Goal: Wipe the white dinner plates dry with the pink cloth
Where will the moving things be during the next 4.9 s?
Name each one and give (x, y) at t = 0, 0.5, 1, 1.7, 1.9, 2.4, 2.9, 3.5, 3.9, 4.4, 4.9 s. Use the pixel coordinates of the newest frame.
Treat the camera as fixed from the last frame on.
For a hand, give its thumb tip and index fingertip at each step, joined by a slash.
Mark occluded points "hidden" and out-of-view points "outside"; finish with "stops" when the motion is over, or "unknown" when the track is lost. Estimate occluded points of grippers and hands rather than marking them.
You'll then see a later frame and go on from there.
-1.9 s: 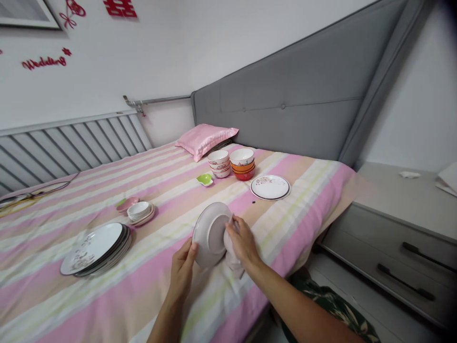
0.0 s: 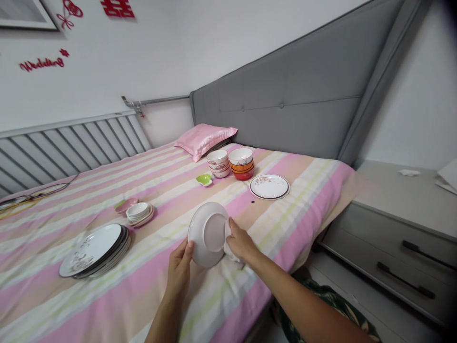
white floral dinner plate: (208, 234) (207, 234) (207, 234) (206, 233) (207, 233) (211, 235) (211, 236) (211, 236) (212, 236) (215, 234) (228, 227)
pink cloth: (231, 250) (226, 273) (213, 284) (205, 250) (214, 246) (211, 228) (222, 211) (234, 250) (233, 252) (236, 285) (236, 281)
left hand: (193, 242)/(200, 239) (191, 240)/(196, 232) (191, 239)/(197, 236) (190, 239)/(196, 235) (190, 240)/(196, 241) (195, 246)/(203, 240) (199, 248)/(202, 260) (198, 247)/(202, 256) (213, 257)/(215, 242) (222, 272)/(213, 234) (223, 264)/(222, 238)
right hand: (230, 239)/(229, 217) (226, 249)/(221, 240) (218, 260)/(214, 254) (212, 261)/(202, 230) (207, 265)/(192, 249) (209, 245)/(200, 225) (229, 223)/(218, 201) (233, 233)/(228, 211) (233, 227)/(225, 214) (206, 253)/(223, 214) (221, 240)/(234, 211)

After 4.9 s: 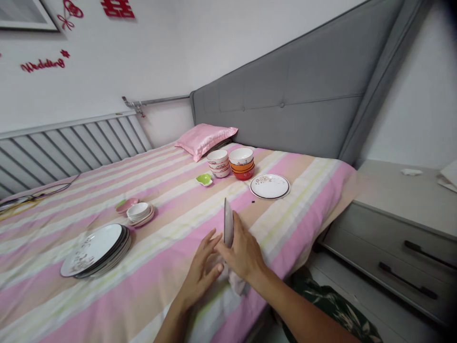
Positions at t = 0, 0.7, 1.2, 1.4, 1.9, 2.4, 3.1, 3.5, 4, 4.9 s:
white floral dinner plate: (228, 227) (211, 238) (203, 232) (206, 235) (214, 238) (218, 237) (218, 236) (218, 237) (222, 239) (221, 239)
pink cloth: (236, 281) (233, 269) (243, 242) (245, 237) (229, 224) (226, 220) (220, 252) (240, 235) (212, 205) (240, 246)
left hand: (223, 264)/(222, 238) (201, 242)/(205, 235) (200, 241)/(198, 234) (202, 241)/(202, 237) (211, 246)/(213, 236) (214, 249)/(214, 235) (214, 248)/(217, 245) (214, 248)/(216, 240) (219, 254)/(218, 239) (218, 254)/(217, 244)
right hand: (222, 240)/(234, 211) (228, 237)/(220, 231) unknown

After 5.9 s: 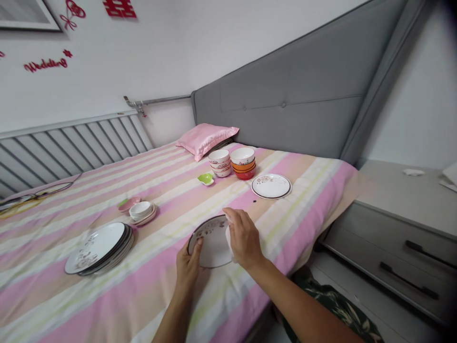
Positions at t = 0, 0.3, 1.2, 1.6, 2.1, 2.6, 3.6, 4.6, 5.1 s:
white floral dinner plate: (214, 241) (213, 239) (199, 234) (215, 227) (200, 228) (201, 227) (201, 229) (194, 222) (201, 221)
pink cloth: (230, 235) (234, 248) (224, 274) (237, 256) (239, 253) (239, 252) (238, 252) (220, 210) (214, 214)
left hand: (201, 238)/(202, 235) (199, 237)/(199, 236) (184, 239)/(186, 236) (208, 241)/(208, 243) (196, 243)/(195, 240) (197, 243)/(196, 240) (196, 244)/(195, 243) (191, 235)/(188, 231) (197, 228)/(194, 231)
right hand: (233, 221)/(223, 210) (240, 225)/(235, 216) (222, 242)/(221, 242) (237, 224)/(237, 229) (237, 227)/(233, 221) (239, 229)/(234, 222) (238, 229)/(235, 224) (217, 190)/(214, 193) unknown

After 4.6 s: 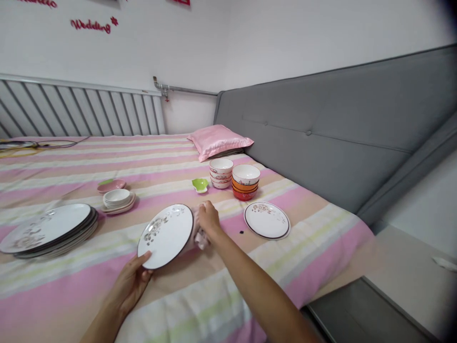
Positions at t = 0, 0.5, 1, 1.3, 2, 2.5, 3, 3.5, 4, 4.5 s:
white floral dinner plate: (166, 235) (172, 238) (262, 216) (270, 216) (269, 224) stops
pink cloth: (199, 232) (191, 233) (182, 235) (183, 234) (180, 236) (186, 235) (187, 237) (192, 232) (211, 225) (217, 220)
white floral dinner plate: (46, 227) (46, 227) (46, 227) (46, 227) (46, 227) (46, 227) (49, 232) (72, 220) (189, 219) (198, 231)
left hand: (154, 254)/(153, 247) (163, 248)/(158, 250) (252, 216)/(253, 217) (260, 216)/(264, 218) (255, 214)/(246, 208) (126, 214)/(116, 208) (96, 229)/(84, 233) (85, 218)/(80, 215) (188, 222)/(192, 223) (170, 221)/(163, 222)

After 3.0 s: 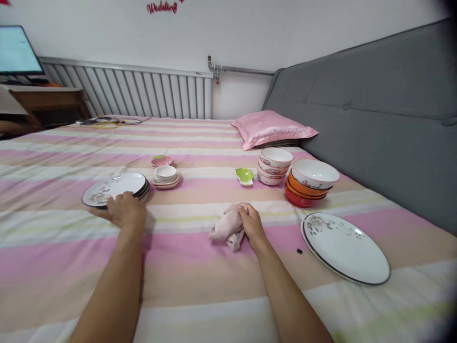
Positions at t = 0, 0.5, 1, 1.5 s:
pink cloth: (228, 228) (235, 224) (258, 222) (266, 218)
white floral dinner plate: (114, 188) (130, 182) (230, 207) (235, 222)
left hand: (145, 195)/(136, 197) (137, 184)/(133, 179) (237, 214)/(240, 215) (213, 205)/(205, 204)
right hand: (240, 206)/(237, 208) (248, 203)/(244, 205) (268, 199)/(272, 196) (259, 208)/(269, 194)

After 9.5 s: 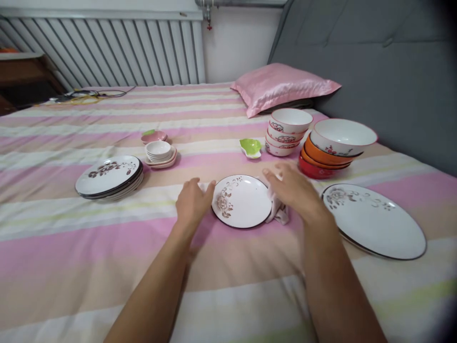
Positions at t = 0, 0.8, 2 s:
pink cloth: (277, 202) (255, 167) (248, 179)
white floral dinner plate: (241, 200) (227, 189) (230, 190)
left hand: (215, 183)/(204, 181) (208, 175)/(219, 175) (214, 176)/(227, 185)
right hand: (267, 171)/(276, 168) (255, 166)/(249, 158) (247, 178)/(241, 174)

